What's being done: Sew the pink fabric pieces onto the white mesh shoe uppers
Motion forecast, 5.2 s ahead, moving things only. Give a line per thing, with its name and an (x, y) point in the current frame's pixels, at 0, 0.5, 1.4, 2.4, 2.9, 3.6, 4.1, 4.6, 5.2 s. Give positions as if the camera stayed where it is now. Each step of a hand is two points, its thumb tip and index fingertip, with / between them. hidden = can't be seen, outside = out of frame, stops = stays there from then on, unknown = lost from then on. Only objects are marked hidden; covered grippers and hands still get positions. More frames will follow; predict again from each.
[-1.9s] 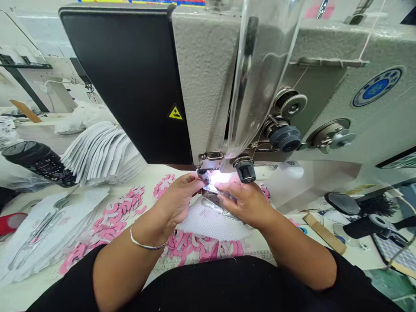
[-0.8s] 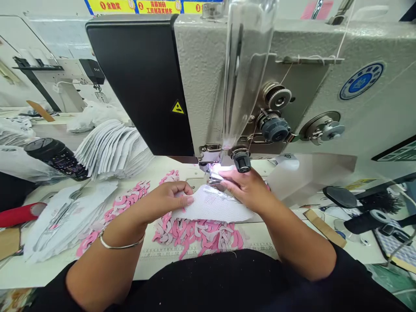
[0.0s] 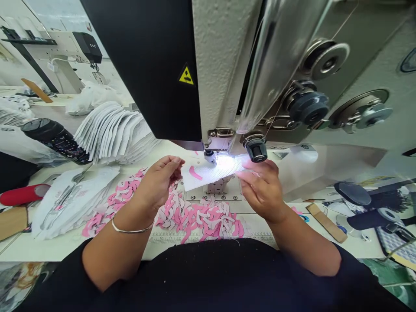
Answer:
white mesh shoe upper: (214, 171) (217, 169) (217, 169) (217, 169) (214, 175) (214, 180) stops
curved pink fabric piece: hidden hidden hidden (206, 200) (212, 167) (212, 177) stops
left hand: (184, 162)/(184, 166) (175, 182)/(175, 181) (166, 172)/(169, 175) (206, 205)/(206, 198) (211, 165)/(205, 163) (213, 172)/(203, 176) (216, 170)/(205, 174) (215, 171)/(205, 176) (214, 173)/(206, 175)
right hand: (243, 182)/(235, 176) (226, 203)/(216, 202) (223, 203)/(215, 203) (209, 211)/(214, 218) (225, 177)/(223, 169) (229, 182)/(225, 179) (231, 183)/(220, 178) (231, 183)/(219, 177) (231, 184)/(217, 179)

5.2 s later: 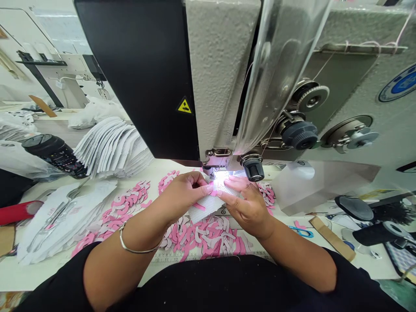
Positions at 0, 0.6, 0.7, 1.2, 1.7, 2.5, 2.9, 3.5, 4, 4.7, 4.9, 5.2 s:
white mesh shoe upper: (214, 198) (213, 197) (213, 197) (212, 198) (213, 198) (214, 198) (215, 196) (215, 193) (212, 185) (213, 183) stops
curved pink fabric piece: (214, 192) (214, 191) (214, 191) (215, 187) (217, 186) (218, 186) (218, 183) (219, 180) (219, 177) (218, 175) stops
left hand: (214, 188)/(205, 191) (215, 185)/(205, 189) (215, 185)/(204, 188) (217, 184)/(211, 186) (219, 182)/(213, 184) (218, 184)/(215, 182) (217, 185)/(212, 187) (215, 183)/(213, 182) (205, 175)/(199, 177) (202, 186)/(200, 188) (201, 184)/(199, 187) (198, 181)/(196, 185)
right hand: (231, 199)/(217, 195) (229, 197)/(217, 193) (229, 197)/(217, 193) (233, 192)/(220, 190) (232, 191)/(220, 188) (233, 188)/(221, 187) (233, 186)/(223, 187) (234, 184)/(222, 185) (229, 193)/(217, 184) (234, 190)/(217, 181) (235, 193)/(217, 180) (230, 194)/(216, 182)

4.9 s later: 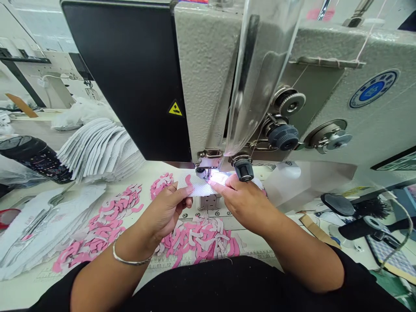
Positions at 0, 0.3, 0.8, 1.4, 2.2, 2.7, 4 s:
white mesh shoe upper: (207, 185) (206, 183) (220, 181) (223, 184) (215, 183) (203, 207) (210, 220)
curved pink fabric piece: (211, 176) (211, 175) (210, 176) hidden hidden (185, 190) (208, 219)
left hand: (195, 186)/(192, 189) (191, 183)/(189, 187) (203, 184)/(197, 191) (202, 175)/(198, 180) (198, 181)/(193, 187) (162, 185)/(167, 186) (118, 238)/(116, 235)
right hand: (228, 194)/(210, 182) (223, 196)/(210, 183) (218, 199)/(209, 185) (208, 211)/(198, 197) (229, 199)/(217, 192) (240, 198)/(237, 208) (222, 196)/(216, 188)

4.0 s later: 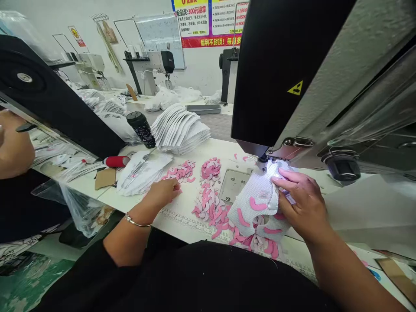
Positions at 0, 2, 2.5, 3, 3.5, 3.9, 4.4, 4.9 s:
left hand: (178, 194)/(176, 192) (263, 176)/(257, 176) (263, 177)/(257, 177) (261, 179)/(256, 182) (263, 178)/(257, 181) (264, 178)/(255, 177) (275, 171)/(267, 169) (267, 173)/(261, 167)

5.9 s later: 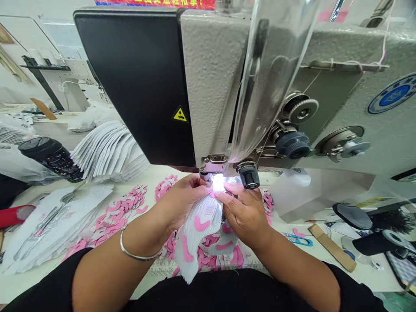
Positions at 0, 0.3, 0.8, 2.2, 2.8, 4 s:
white mesh shoe upper: (205, 225) (205, 223) (204, 223) (210, 220) (202, 214) (205, 204)
curved pink fabric piece: (202, 225) (200, 223) (201, 224) (201, 215) (191, 203) hidden
curved pink fabric piece: (214, 192) (214, 191) (213, 191) (216, 182) (214, 181) hidden
left hand: (216, 187)/(210, 186) (217, 186)/(210, 184) (216, 189)/(212, 185) (211, 200)/(216, 194) (201, 190)/(194, 192) (203, 192)/(206, 188)
right hand: (225, 199)/(216, 193) (225, 198)/(216, 192) (225, 198)/(216, 192) (227, 195)/(215, 187) (217, 200)/(215, 186) (214, 198)/(213, 186)

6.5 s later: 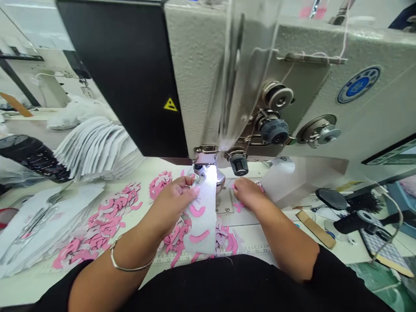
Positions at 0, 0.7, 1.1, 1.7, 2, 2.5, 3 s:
white mesh shoe upper: (203, 208) (198, 202) (198, 212) (200, 211) (199, 213) (195, 212) (192, 208)
curved pink fabric piece: hidden (206, 211) (202, 188) (207, 191) (207, 190) (204, 187) (204, 184)
left hand: (203, 187)/(199, 183) (201, 214)/(193, 230) (197, 188)/(193, 190) (205, 194)/(203, 196) (206, 189)/(203, 197) (203, 185)/(199, 190) (203, 182)/(197, 185)
right hand: (233, 191)/(233, 190) (211, 211)/(209, 200) (208, 184)/(208, 185) (213, 184)/(216, 192) (213, 185)/(216, 191) (212, 188)/(209, 183) (216, 191)/(207, 182)

